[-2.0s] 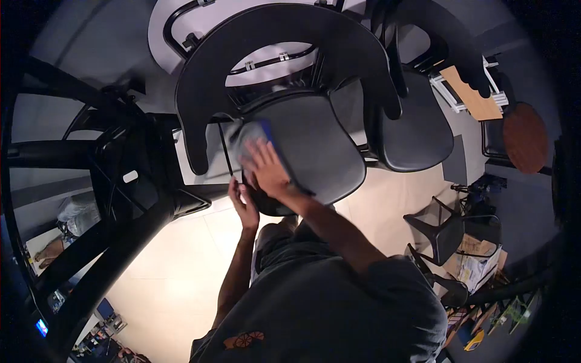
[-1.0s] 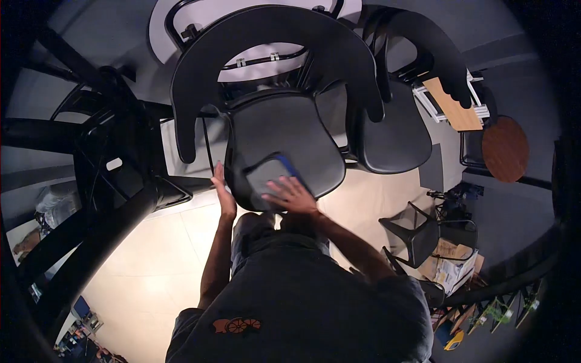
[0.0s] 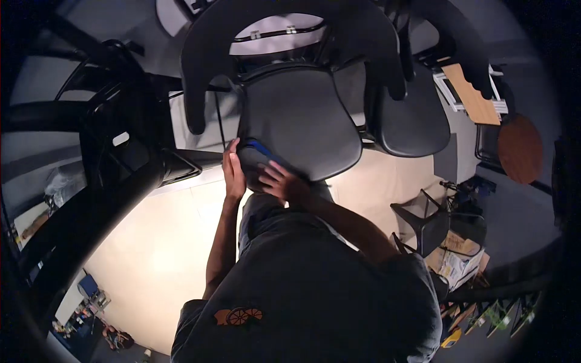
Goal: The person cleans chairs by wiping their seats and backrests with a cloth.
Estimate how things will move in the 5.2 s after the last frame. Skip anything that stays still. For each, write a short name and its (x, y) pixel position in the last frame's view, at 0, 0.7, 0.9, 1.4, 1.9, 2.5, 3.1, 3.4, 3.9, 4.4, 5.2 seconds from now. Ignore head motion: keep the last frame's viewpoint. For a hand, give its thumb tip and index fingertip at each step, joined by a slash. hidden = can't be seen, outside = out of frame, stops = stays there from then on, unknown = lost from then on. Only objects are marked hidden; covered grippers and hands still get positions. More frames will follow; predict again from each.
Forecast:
grey and blue cleaning cloth: (263, 166) (329, 96) (337, 116) (317, 146) (268, 93) (347, 148) (265, 108) (288, 156) (264, 121) (320, 109) (306, 122)
left hand: (232, 153)/(238, 139) (264, 146)/(256, 132) (265, 148)/(257, 133) (262, 149)/(254, 135) (262, 149)/(253, 136) (261, 148)/(254, 136) (253, 148)/(246, 134) (233, 152)/(230, 140) (240, 148)/(235, 137) (263, 152)/(248, 141) (327, 124)/(316, 102)
right hand: (271, 191)/(261, 183) (319, 86)/(327, 70) (331, 106)/(338, 91) (307, 169)/(302, 150) (250, 91)/(251, 75) (336, 151)/(339, 131) (244, 122)/(245, 97) (279, 181)/(270, 175) (256, 135)/(247, 117) (309, 115)/(304, 99) (338, 122)/(335, 113)

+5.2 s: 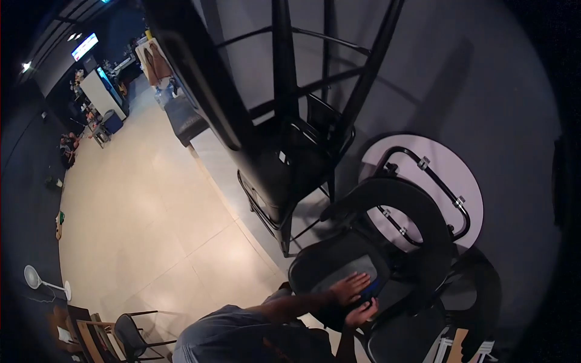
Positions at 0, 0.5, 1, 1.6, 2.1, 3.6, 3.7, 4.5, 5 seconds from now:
grey and blue cleaning cloth: (351, 282) (304, 264) (335, 248) (347, 241) (374, 266) (292, 281) (291, 276) (306, 297) (328, 256)
left hand: (358, 296)/(369, 279) (316, 270)/(319, 253) (348, 240)/(340, 233) (361, 246)/(362, 229) (387, 271)/(387, 261) (283, 260)/(293, 261) (282, 255)/(290, 257) (302, 293)/(289, 288) (336, 255)/(333, 239)

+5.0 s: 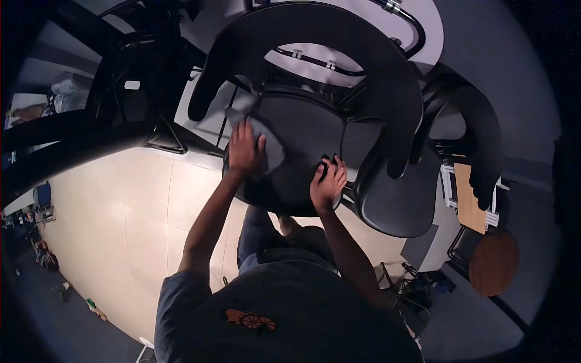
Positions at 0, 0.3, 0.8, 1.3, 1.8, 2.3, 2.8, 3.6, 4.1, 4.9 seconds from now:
grey and blue cleaning cloth: (254, 142) (263, 140) (258, 168) (279, 163) (305, 140) (244, 158) (301, 152) (325, 190) (323, 190) (320, 150)
left hand: (263, 136)/(247, 120) (268, 132)/(252, 114) (273, 182)/(268, 155) (277, 196)/(275, 159) (246, 173)/(247, 150) (227, 156)/(226, 139) (225, 148)/(233, 137) (251, 154)/(253, 138) (254, 154)/(257, 141) (250, 151)/(252, 139)
right hand: (320, 168)/(324, 160) (320, 170)/(325, 162) (323, 167)/(329, 158) (298, 171)/(302, 155) (292, 135)/(304, 118) (252, 162)/(243, 145) (285, 150)/(293, 129) (322, 184)/(334, 169) (336, 178)/(350, 174) (310, 146)/(315, 126)

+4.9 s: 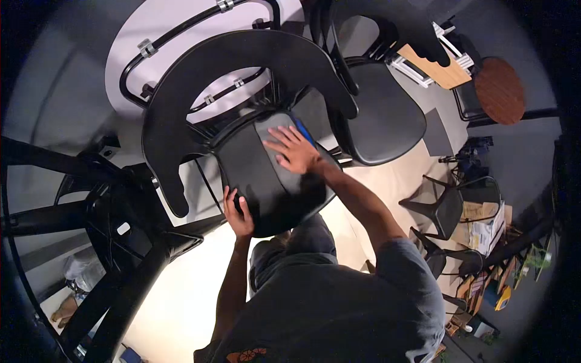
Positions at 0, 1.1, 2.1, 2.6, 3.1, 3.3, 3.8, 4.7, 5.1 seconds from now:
grey and blue cleaning cloth: (289, 150) (287, 140) (237, 161) (307, 155) (289, 140) (301, 151) (324, 200) (308, 189) (282, 211)
left hand: (242, 198)/(236, 189) (235, 206)/(236, 204) (232, 206)/(230, 199) (232, 205)/(231, 198) (235, 204)/(234, 198) (238, 202)/(237, 196) (237, 202)/(237, 197) (224, 208)/(226, 199) (211, 214)/(219, 203)
right hand: (279, 154)/(269, 138) (276, 153)/(264, 135) (219, 163)/(215, 143) (300, 149)/(299, 130) (280, 125)/(287, 107) (295, 140)/(300, 122) (321, 196)/(337, 183) (307, 212)/(295, 198) (304, 212)/(283, 206)

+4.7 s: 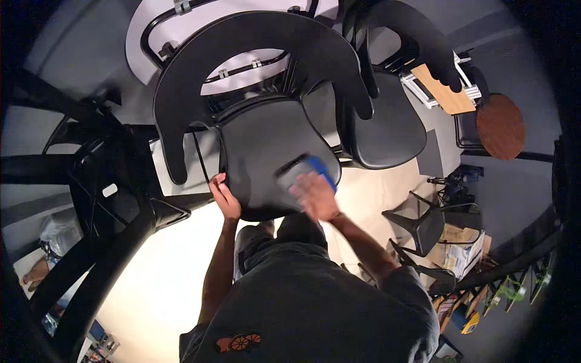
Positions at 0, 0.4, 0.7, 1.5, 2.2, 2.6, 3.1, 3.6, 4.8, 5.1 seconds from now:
grey and blue cleaning cloth: (307, 180) (276, 197) (246, 198) (245, 204) (266, 179) (296, 141) (255, 129) (327, 185) (307, 191) (315, 192)
left hand: (219, 184)/(222, 175) (206, 188)/(215, 179) (207, 195)/(211, 185) (224, 211)/(223, 200) (241, 195)/(232, 181) (251, 188)/(236, 178) (253, 187)/(237, 180) (255, 187)/(241, 180) (284, 186)/(270, 170) (283, 189)/(272, 172)
right hand: (302, 202)/(292, 186) (298, 202)/(279, 192) (244, 223)/(230, 214) (252, 225)/(236, 218) (264, 190)/(253, 174) (287, 150)/(278, 134) (241, 124)/(236, 110) (336, 174)/(338, 161) (323, 160)/(315, 159) (329, 175)/(320, 171)

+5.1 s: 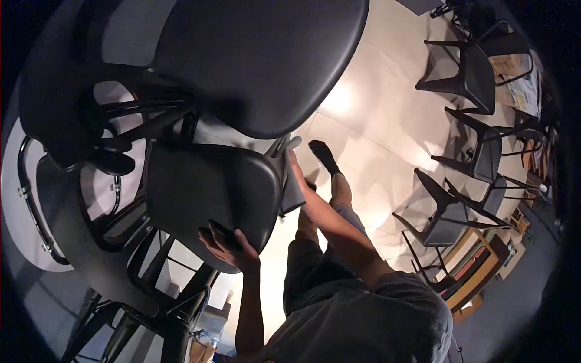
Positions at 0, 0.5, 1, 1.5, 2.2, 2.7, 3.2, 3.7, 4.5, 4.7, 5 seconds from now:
grey and blue cleaning cloth: (290, 177) (286, 170) (247, 167) (263, 233) (247, 251) (261, 198) (193, 165) (204, 230) (185, 245) (220, 272) (243, 261)
left hand: (235, 230)/(211, 225) (240, 232)/(215, 225) (239, 231)/(217, 223) (222, 240)/(209, 226) (206, 266)/(201, 245) (220, 261)/(207, 245) (229, 249)/(208, 240) (225, 248)/(200, 241) (179, 241)/(170, 247) (217, 268)/(214, 277) (238, 259)/(247, 267)
right hand: (287, 147)/(280, 142) (277, 155)/(277, 143) (215, 164)/(215, 143) (256, 230)/(278, 211) (248, 244)/(265, 231) (248, 202)/(269, 170) (185, 182)/(171, 150) (233, 233)/(206, 231) (213, 207)/(192, 204) stops

